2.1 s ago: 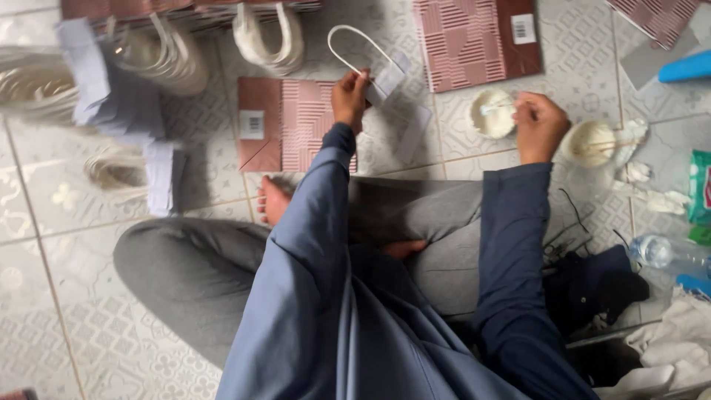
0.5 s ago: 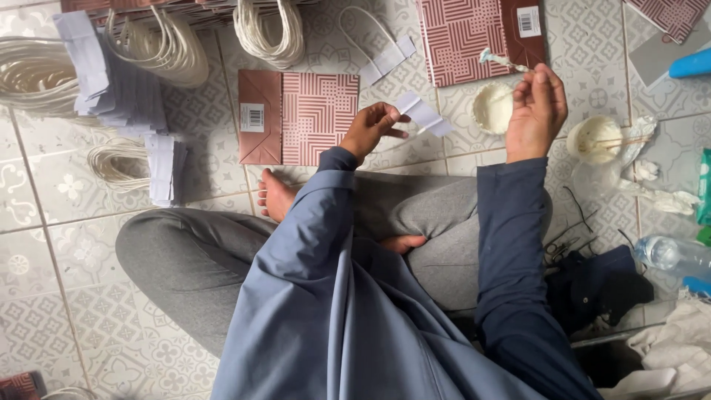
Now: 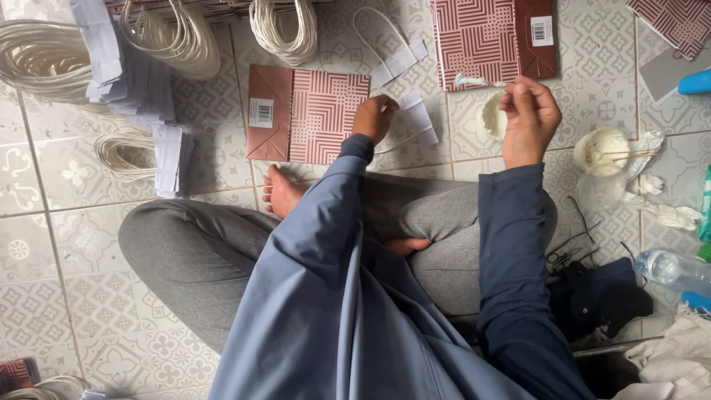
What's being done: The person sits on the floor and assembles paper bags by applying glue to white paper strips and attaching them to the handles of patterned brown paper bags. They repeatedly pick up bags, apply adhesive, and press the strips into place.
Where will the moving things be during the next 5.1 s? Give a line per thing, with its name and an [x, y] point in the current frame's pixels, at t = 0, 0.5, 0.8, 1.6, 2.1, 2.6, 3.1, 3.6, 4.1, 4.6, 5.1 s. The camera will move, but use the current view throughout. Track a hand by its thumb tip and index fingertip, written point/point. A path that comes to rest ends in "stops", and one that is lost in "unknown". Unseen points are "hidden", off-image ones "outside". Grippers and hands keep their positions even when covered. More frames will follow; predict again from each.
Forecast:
thin glue applicator stick: [484, 82] [415, 108] [424, 123] [432, 122] [440, 134] [427, 114] [431, 117] [442, 132] [442, 136] [435, 130] [431, 129]
left hand: [394, 107]/[397, 106] [405, 141]/[394, 113] stops
right hand: [520, 84]/[521, 77] [420, 104]/[414, 103] [424, 125]/[420, 126] [448, 121]/[444, 110] [458, 141]/[454, 131] [444, 126]/[439, 122] [444, 131]/[441, 126] [460, 143]/[456, 139] [461, 143]/[459, 142] [451, 142]/[448, 141] [448, 137]/[444, 134]

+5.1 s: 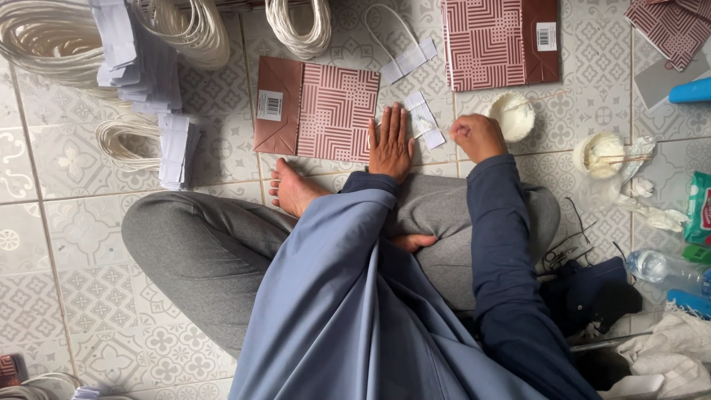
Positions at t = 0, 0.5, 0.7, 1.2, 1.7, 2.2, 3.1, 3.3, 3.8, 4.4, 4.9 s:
white cord handle with paper strip: [423, 121] [423, 121] [423, 121] [423, 121] [423, 121] [423, 121] [422, 117] [430, 119] [439, 94] [442, 95] [425, 112]
thin glue applicator stick: [440, 128] [450, 138] [454, 148] [452, 134] [449, 122] [444, 120] [518, 126] stops
right hand: [456, 137]/[452, 133] [470, 147]/[465, 143] [476, 155]/[471, 151] [478, 138]/[473, 134] [469, 129]/[465, 125] [459, 128]/[456, 126] [531, 143]/[523, 138] [538, 141]/[536, 128] [452, 117]/[451, 108] [476, 103]/[477, 101] [416, 118]/[414, 122]

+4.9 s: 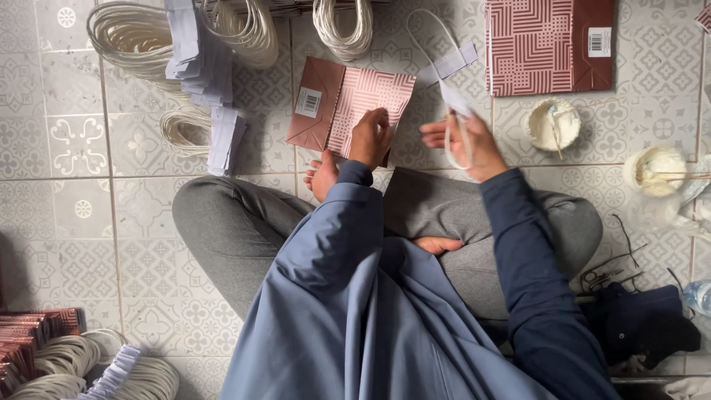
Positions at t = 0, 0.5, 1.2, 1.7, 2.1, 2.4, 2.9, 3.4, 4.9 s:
white cord handle with paper strip: [455, 107] [438, 102] [436, 105] [481, 69] [449, 85] [448, 107] [448, 110] [435, 106] [435, 106]
patterned brown paper bag: [350, 110] [352, 109] [351, 110] [345, 102] [335, 96] [348, 103] [364, 103] [370, 116] [364, 132]
left hand: [389, 127]/[386, 126] [394, 131]/[391, 131] [392, 132]/[388, 132] [371, 122]/[372, 117] [350, 121]/[351, 127] [356, 130]/[356, 135] [362, 136]/[358, 137] [378, 146]/[375, 148] [375, 154]/[367, 138]
right hand: [446, 113]/[444, 117] [427, 121]/[424, 122] [424, 122]/[421, 121] [498, 92]/[513, 76] [476, 101]/[487, 95] [479, 116]/[483, 109] [455, 121]/[460, 112] [393, 141]/[403, 111] [376, 139]/[381, 143]

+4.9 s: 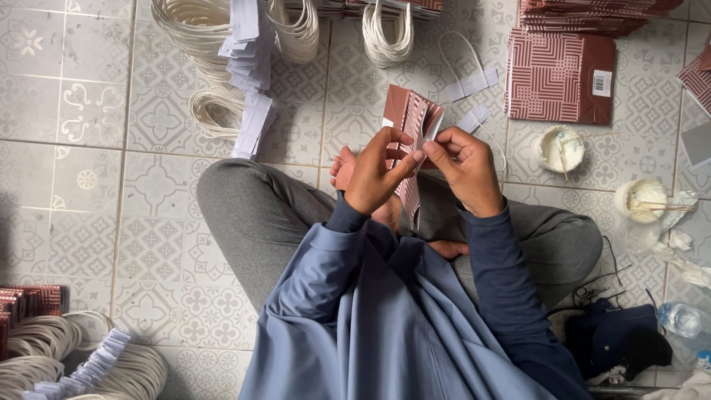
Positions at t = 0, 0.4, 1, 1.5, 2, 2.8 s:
patterned brown paper bag: [411, 133] [417, 134] [414, 134] [426, 136] [423, 131] [359, 123]
left hand: [419, 155]/[410, 141] [409, 150]/[402, 151] [424, 176]/[427, 168] [417, 167]/[420, 163] [386, 134]/[391, 119] [392, 141]/[389, 136]
right hand: [422, 141]/[425, 146] [438, 138]/[440, 146] [447, 138]/[448, 145] [468, 132]/[464, 134] [462, 118]/[460, 122] [468, 161]/[475, 145]

